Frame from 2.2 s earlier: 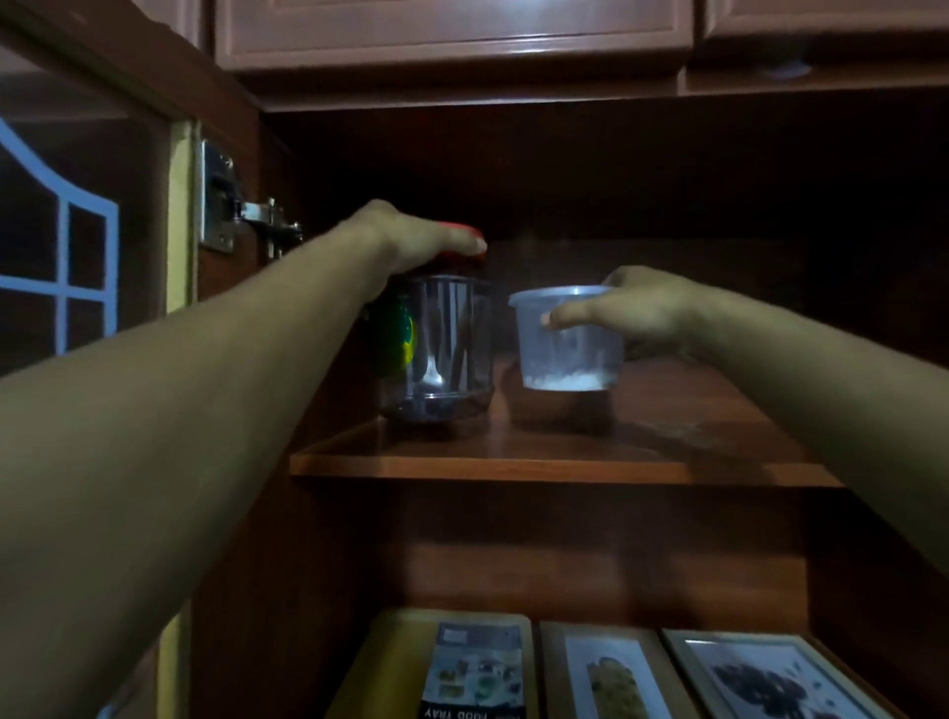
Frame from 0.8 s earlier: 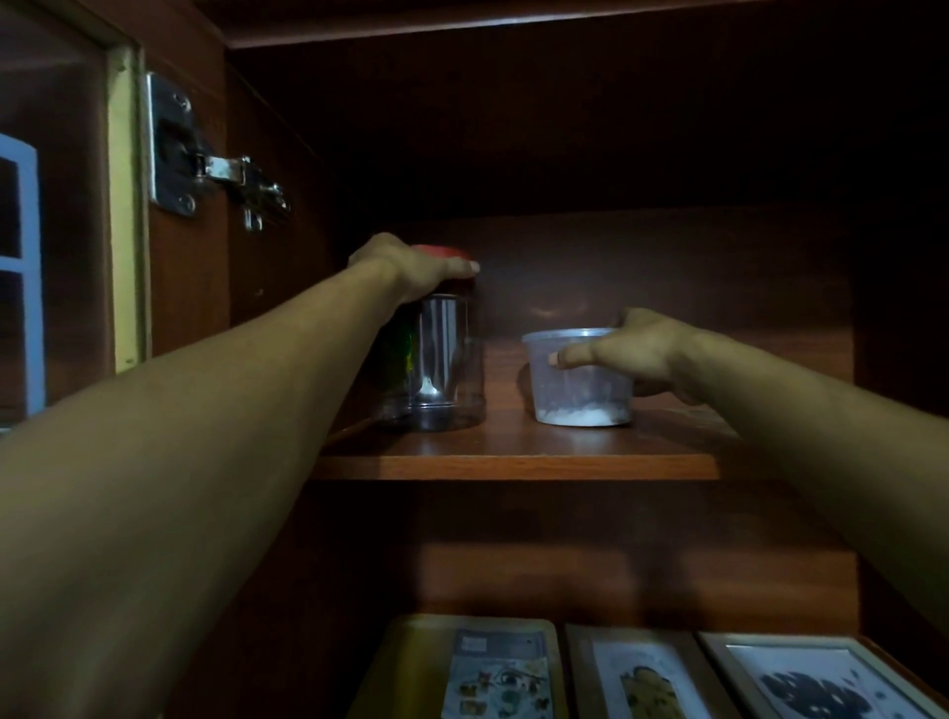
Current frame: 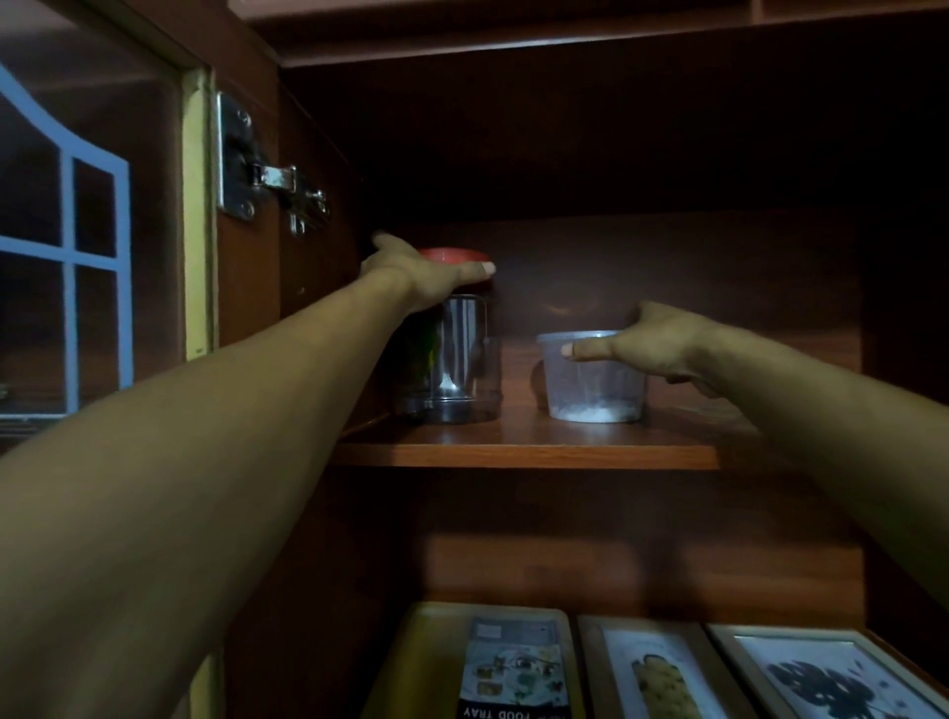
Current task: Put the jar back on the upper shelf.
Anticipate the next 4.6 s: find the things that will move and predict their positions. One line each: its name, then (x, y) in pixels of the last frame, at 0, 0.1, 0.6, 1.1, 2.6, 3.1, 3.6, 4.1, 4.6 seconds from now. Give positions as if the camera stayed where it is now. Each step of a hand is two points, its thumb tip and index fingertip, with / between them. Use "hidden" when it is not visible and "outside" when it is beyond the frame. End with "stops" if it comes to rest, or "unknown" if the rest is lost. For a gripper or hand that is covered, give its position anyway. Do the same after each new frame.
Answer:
left hand: (488, 259)/(374, 237) (487, 257)/(382, 243) (450, 263)/(400, 275) (472, 357)/(442, 323) outside unknown
right hand: (556, 348)/(612, 333) (567, 344)/(622, 330) (566, 363)/(632, 312) (549, 475)/(582, 353) unknown

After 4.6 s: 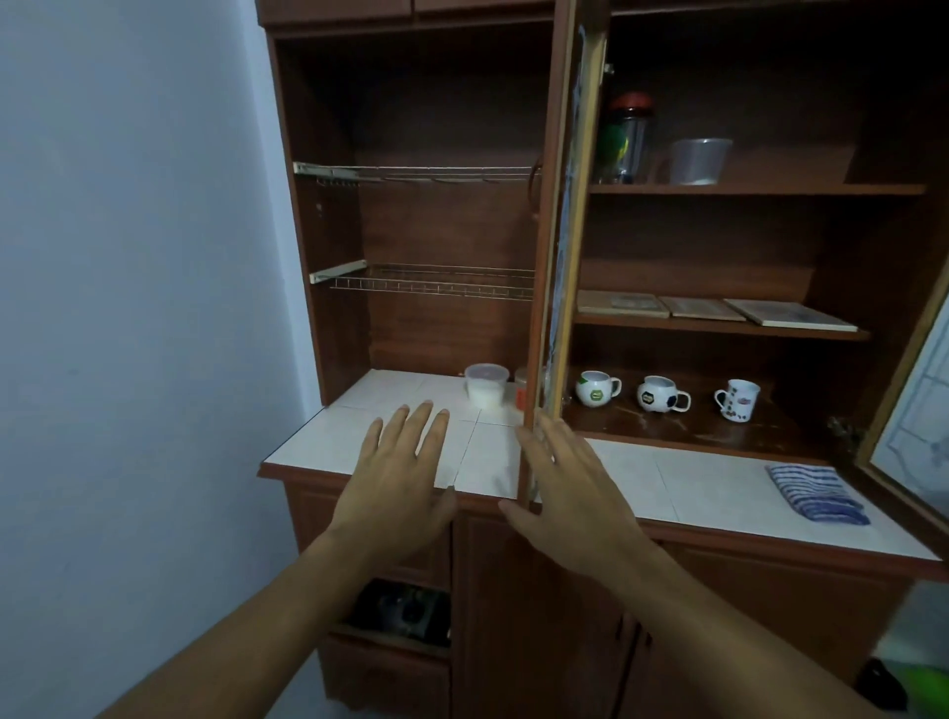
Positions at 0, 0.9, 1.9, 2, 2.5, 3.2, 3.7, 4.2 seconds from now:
left hand: (457, 485)/(444, 407) (366, 453)/(363, 390) (398, 405)/(404, 380) (400, 404)/(407, 379) (434, 390)/(436, 363) (461, 379)/(464, 362) (485, 381)/(483, 361) (491, 391)/(488, 369)
right hand: (495, 493)/(516, 413) (394, 468)/(427, 408) (426, 408)/(455, 374) (430, 406)/(460, 372) (451, 400)/(480, 375) (480, 384)/(506, 367) (509, 389)/(535, 375) (509, 393)/(546, 375)

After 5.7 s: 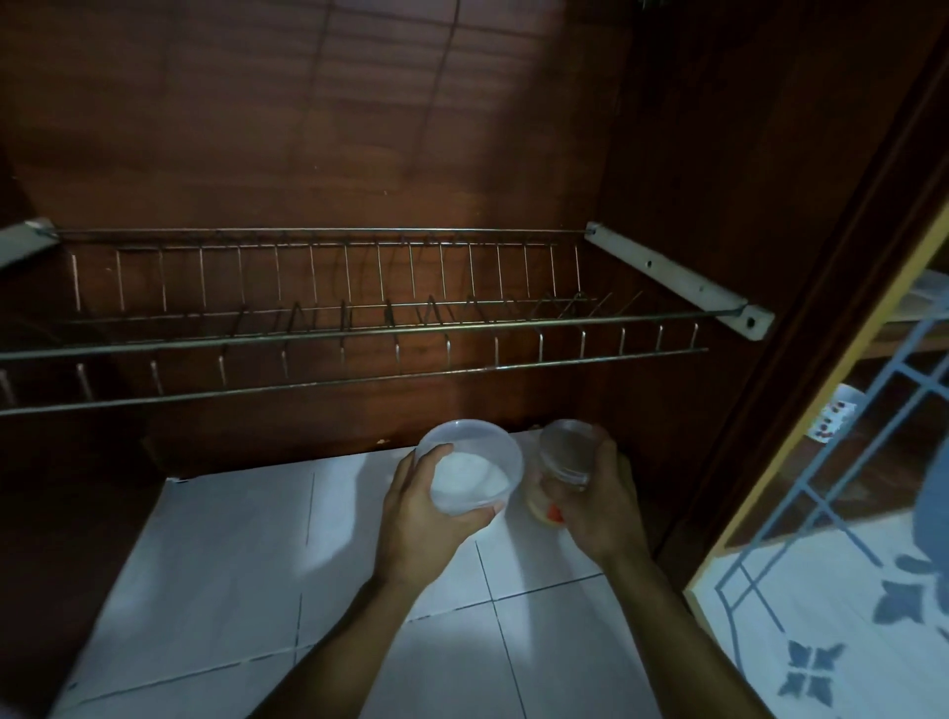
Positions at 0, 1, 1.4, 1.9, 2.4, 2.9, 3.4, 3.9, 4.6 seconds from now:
plastic tub half full of white powder: (469, 468) (429, 587) (409, 693) outside hidden hidden hidden hidden hidden
small clear jar with red label: (564, 470) (595, 580) (645, 683) outside hidden hidden hidden hidden outside
left hand: (499, 507)/(451, 446) (500, 658)/(398, 544) outside/(358, 656) unknown
right hand: (535, 474)/(590, 426) (563, 603)/(627, 492) outside/(672, 557) outside unknown

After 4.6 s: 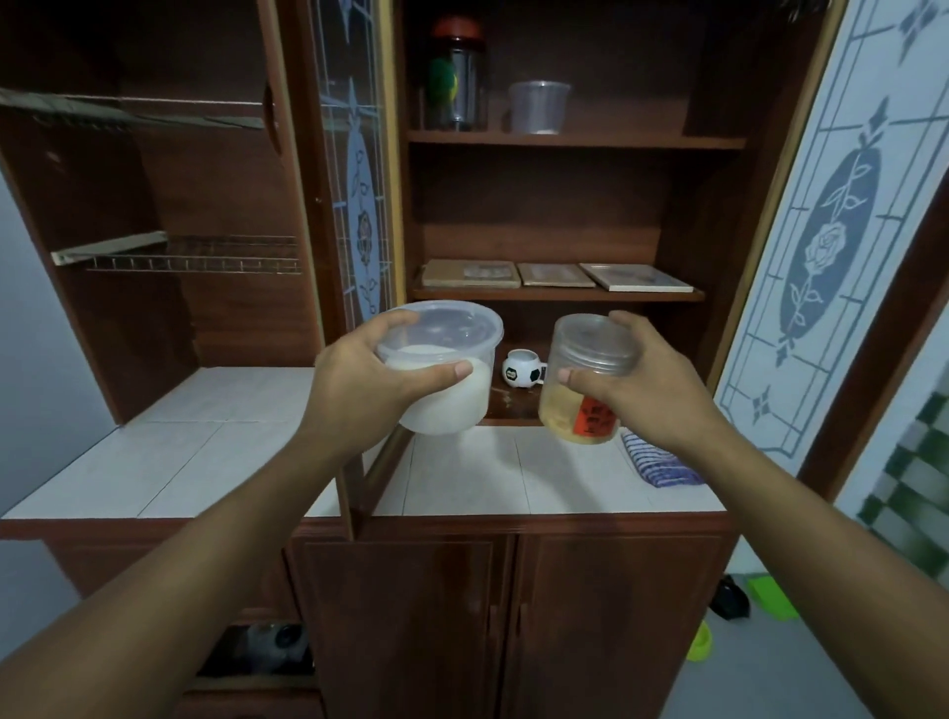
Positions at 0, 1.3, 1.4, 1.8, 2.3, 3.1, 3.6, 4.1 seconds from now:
plastic tub half full of white powder: (442, 365) (557, 266) (563, 259) (592, 219) (642, 89) (636, 80) (628, 103) (624, 109)
small clear jar with red label: (589, 378) (644, 288) (646, 278) (665, 231) (700, 121) (696, 79) (692, 98) (681, 109)
left hand: (465, 362)/(418, 307) (579, 259)/(538, 233) (584, 252)/(544, 226) (614, 208)/(573, 190) (661, 62)/(628, 59) (663, 59)/(629, 60) (656, 80)/(615, 79) (651, 86)/(610, 89)
right hand: (561, 366)/(613, 303) (628, 274)/(656, 243) (630, 266)/(655, 237) (650, 218)/(675, 187) (681, 100)/(704, 81) (670, 64)/(701, 59) (667, 84)/(696, 85) (656, 94)/(685, 93)

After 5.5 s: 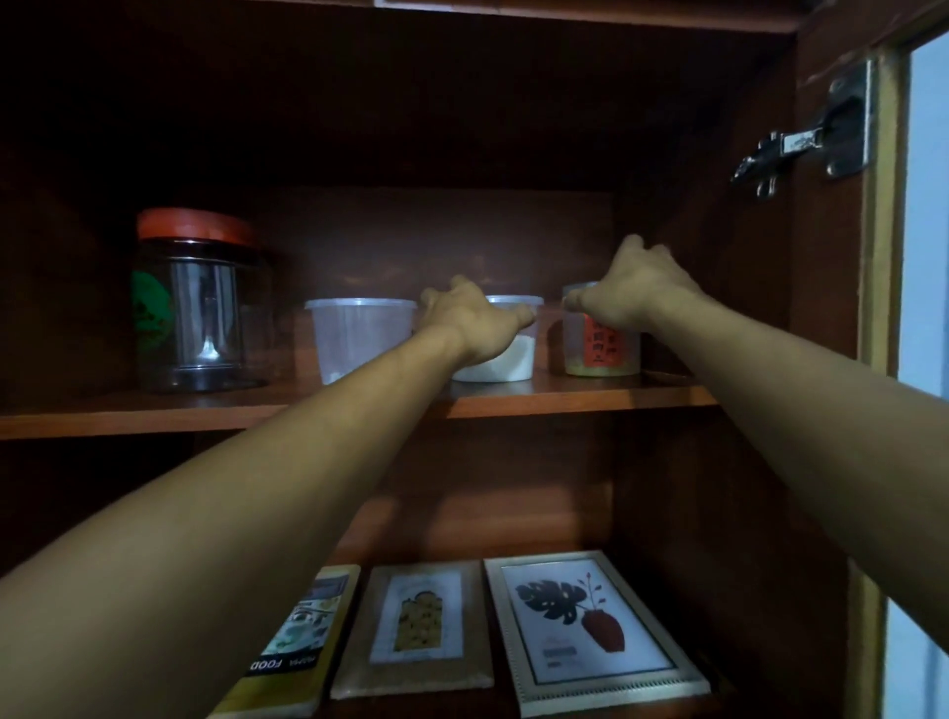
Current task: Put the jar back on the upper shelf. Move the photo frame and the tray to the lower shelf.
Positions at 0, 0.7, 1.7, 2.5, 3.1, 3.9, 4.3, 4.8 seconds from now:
brown photo frame with yellow picture: (420, 621) (420, 621) (420, 621) (420, 621) (419, 649) (418, 692) stops
white photo frame with leaf and vase picture: (583, 623) (583, 623) (583, 623) (583, 623) (574, 620) (587, 641) (586, 640) (589, 649)
left hand: (531, 303)/(458, 284) (499, 375)/(464, 303) (448, 645)/(426, 529) (456, 675)/(427, 613) (449, 703)/(413, 678) (370, 706)/(347, 696) (346, 707)/outside (340, 715)/outside
right hand: (562, 293)/(628, 249) (515, 373)/(548, 271) (491, 666)/(507, 518) (552, 657)/(581, 600) (585, 657)/(623, 634) (615, 675)/(660, 642) (620, 678)/(675, 666) (615, 696)/(673, 677)

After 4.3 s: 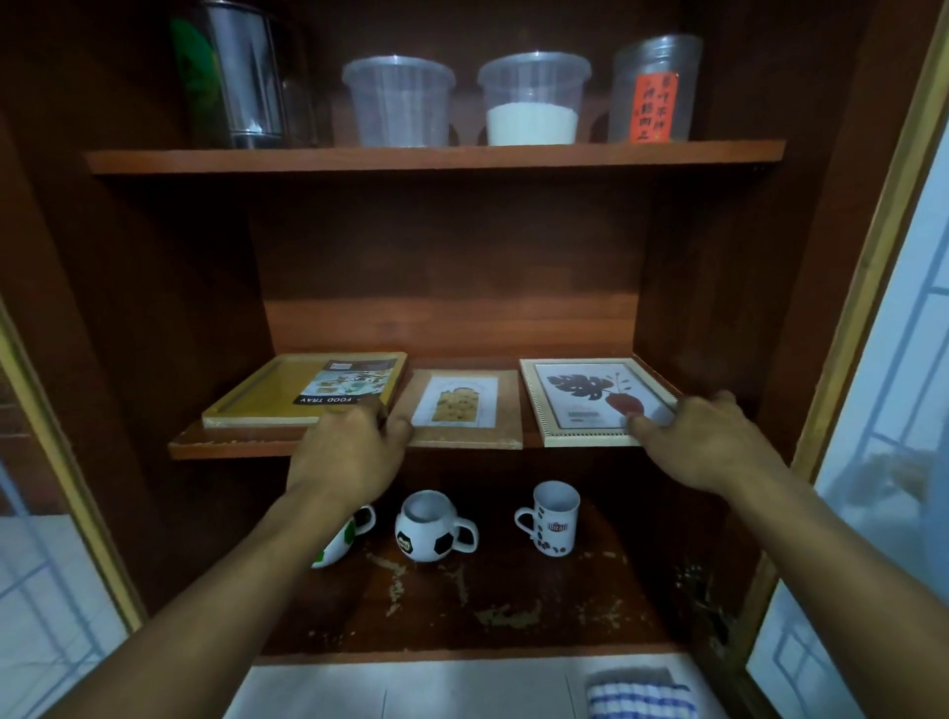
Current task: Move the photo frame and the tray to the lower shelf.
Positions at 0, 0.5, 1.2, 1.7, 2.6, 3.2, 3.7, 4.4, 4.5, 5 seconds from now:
brown photo frame with yellow picture: (458, 405) (459, 411) (464, 410) (459, 406) (413, 404) (277, 517) outside hidden hidden hidden
white photo frame with leaf and vase picture: (599, 399) (601, 406) (601, 405) (601, 404) (595, 397) (589, 483) outside hidden hidden hidden
left hand: (405, 413)/(385, 425) (401, 417)/(395, 432) (414, 407)/(421, 422) (417, 387)/(405, 391) (381, 389)/(380, 382) (302, 451)/(319, 440) (273, 648)/(283, 608) outside outside unknown
right hand: (625, 405)/(673, 411) (619, 414)/(670, 418) (661, 408)/(651, 410) (664, 412)/(646, 408) (673, 401)/(651, 395) (703, 478)/(691, 459) (822, 685)/(794, 620) outside outside unknown

